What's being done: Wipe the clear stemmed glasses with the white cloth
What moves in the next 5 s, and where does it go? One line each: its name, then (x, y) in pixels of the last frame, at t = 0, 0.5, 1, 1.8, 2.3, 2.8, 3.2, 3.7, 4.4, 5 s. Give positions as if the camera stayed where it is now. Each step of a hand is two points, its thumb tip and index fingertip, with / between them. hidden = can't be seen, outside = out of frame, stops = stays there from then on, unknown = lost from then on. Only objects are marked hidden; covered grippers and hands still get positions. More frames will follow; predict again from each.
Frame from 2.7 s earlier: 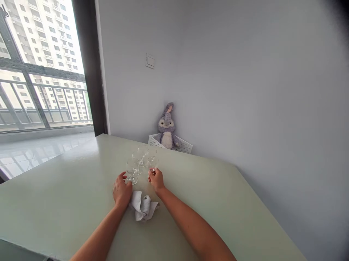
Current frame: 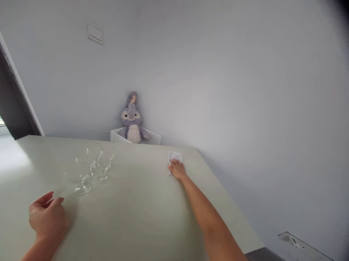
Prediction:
white cloth: (175, 159) (203, 198) (125, 212) (174, 177) (178, 183) (161, 191) (142, 199) (155, 195) (143, 202) (144, 200)
clear stemmed glass: (105, 167) (105, 167) (105, 167) (105, 167) (104, 164) (138, 170) (144, 177) (142, 178) stops
right hand: (169, 166)/(171, 161) (199, 212)/(198, 198) (125, 228)/(118, 215) (171, 185)/(170, 177) (172, 185)/(172, 183) unknown

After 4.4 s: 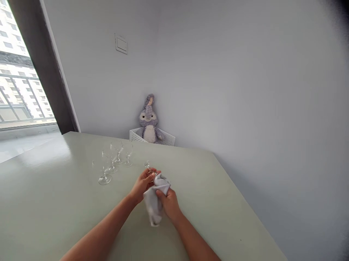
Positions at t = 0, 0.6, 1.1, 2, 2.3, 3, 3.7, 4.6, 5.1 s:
white cloth: (156, 199) (157, 197) (154, 199) (155, 200) (164, 196) (165, 192) (169, 176) (167, 186) (187, 169)
clear stemmed glass: (156, 176) (155, 176) (155, 175) (157, 176) (157, 174) (157, 173) (146, 169) (158, 177) (186, 168)
left hand: (155, 174)/(156, 171) (155, 173)/(157, 177) (155, 173)/(157, 177) (157, 175)/(160, 178) (157, 176)/(161, 173) (156, 173)/(160, 172) (147, 168)/(148, 168) (159, 180)/(161, 175) (149, 177)/(151, 171)
right hand: (159, 191)/(156, 191) (158, 193)/(156, 191) (158, 191)/(157, 189) (161, 188)/(159, 186) (166, 185)/(162, 184) (165, 184)/(161, 185) (167, 187)/(164, 177) (174, 178)/(167, 177) (186, 171)/(193, 163)

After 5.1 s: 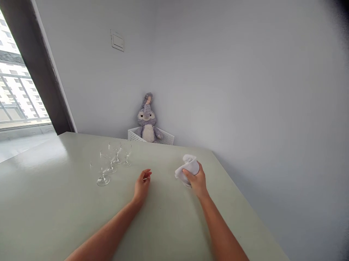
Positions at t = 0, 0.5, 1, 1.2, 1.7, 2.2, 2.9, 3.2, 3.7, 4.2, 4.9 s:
white cloth: (187, 168) (195, 162) (193, 176) (169, 204) (169, 204) (166, 210) (171, 189) (158, 187) (154, 206) (154, 206) (150, 208)
clear stemmed glass: (188, 170) (195, 162) (202, 162) stops
clear stemmed glass: (127, 153) (127, 153) (127, 153) (127, 153) (127, 153) (126, 154) (136, 153) (149, 170) (155, 177) (155, 176) (151, 182)
left hand: (149, 177)/(151, 171) (150, 177)/(151, 172) (148, 177)/(149, 172) (144, 175)/(144, 170) (133, 170)/(124, 164) (121, 161)/(121, 163) (133, 154)/(135, 154) (149, 169)/(148, 163) (158, 181)/(160, 172) (154, 178)/(159, 169) (154, 178)/(157, 171)
right hand: (186, 170)/(192, 162) (194, 162)/(199, 157) (193, 176)/(192, 173) (181, 187)/(178, 180) (187, 170)/(188, 164) (157, 195)/(160, 190) (181, 175)/(177, 176) (169, 176)/(164, 172) (165, 182)/(161, 184) (163, 186)/(159, 188) (163, 187)/(159, 190)

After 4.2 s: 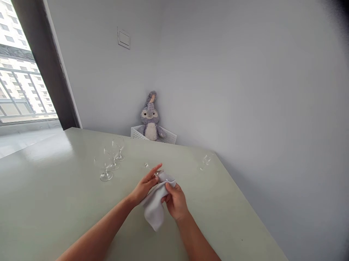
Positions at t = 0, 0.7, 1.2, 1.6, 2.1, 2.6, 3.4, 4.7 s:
white cloth: (156, 203) (152, 205) (152, 204) (161, 186) (163, 182) (163, 191) (149, 209) (149, 209)
clear stemmed glass: (158, 174) (154, 179) (155, 177) (158, 176) (157, 177) (157, 181) (157, 182) (211, 168)
left hand: (157, 176)/(162, 167) (156, 176)/(159, 169) (156, 176)/(159, 170) (155, 174)/(160, 171) (155, 175)/(158, 174) (156, 183)/(162, 181) (155, 175)/(159, 176) (159, 180)/(160, 179)
right hand: (165, 184)/(161, 186) (165, 185)/(161, 188) (168, 183)/(163, 187) (160, 193)/(155, 183) (157, 197)/(156, 181) (175, 178)/(163, 177) (168, 182)/(163, 173) (206, 174)/(205, 172)

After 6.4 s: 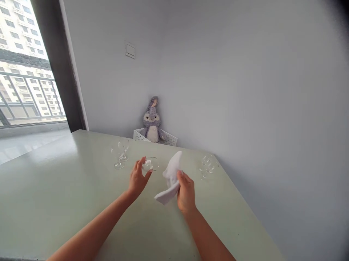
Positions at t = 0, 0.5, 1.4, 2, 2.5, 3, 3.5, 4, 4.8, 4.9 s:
white cloth: (171, 179) (157, 193) (178, 197) (176, 192) (182, 176) (170, 172) (168, 169) (164, 177) (152, 195) (151, 205)
clear stemmed glass: (148, 165) (160, 179) (175, 187) (173, 186) (163, 174) (165, 176) (163, 171) (170, 169) (139, 163) (150, 164)
left hand: (150, 171)/(146, 159) (160, 183)/(165, 173) (171, 193)/(170, 189) (168, 190)/(162, 194) (160, 179)/(154, 188) (162, 183)/(162, 176) (159, 179)/(157, 170) (157, 177)/(160, 169) (137, 160)/(132, 158) unknown
right hand: (179, 173)/(172, 172) (157, 185)/(157, 187) (177, 201)/(174, 203) (175, 199)/(173, 201) (181, 188)/(178, 175) (172, 165)/(170, 172) (173, 172)/(167, 170) (164, 177)/(161, 179) (161, 191)/(160, 181) (161, 188)/(162, 176)

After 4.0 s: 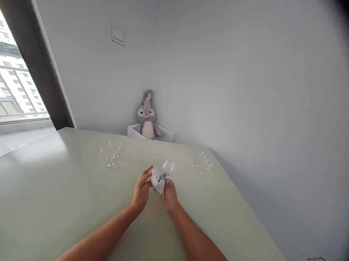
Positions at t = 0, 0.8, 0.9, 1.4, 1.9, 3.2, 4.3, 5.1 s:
white cloth: (159, 181) (146, 203) (145, 215) (145, 215) (145, 215) (150, 205) (165, 183) (172, 183)
clear stemmed glass: (166, 170) (131, 165) (145, 166) (179, 168) (195, 159) stops
clear stemmed glass: (108, 156) (108, 156) (108, 156) (108, 156) (108, 156) (113, 152) (161, 178) (164, 178)
left hand: (152, 178)/(155, 170) (129, 161)/(124, 159) unknown
right hand: (160, 178)/(157, 180) (157, 193)/(156, 182) (157, 190)/(158, 177) (171, 172)/(171, 171) (189, 161)/(188, 160) (159, 185)/(160, 187) (162, 181)/(160, 183) (167, 183)/(163, 183)

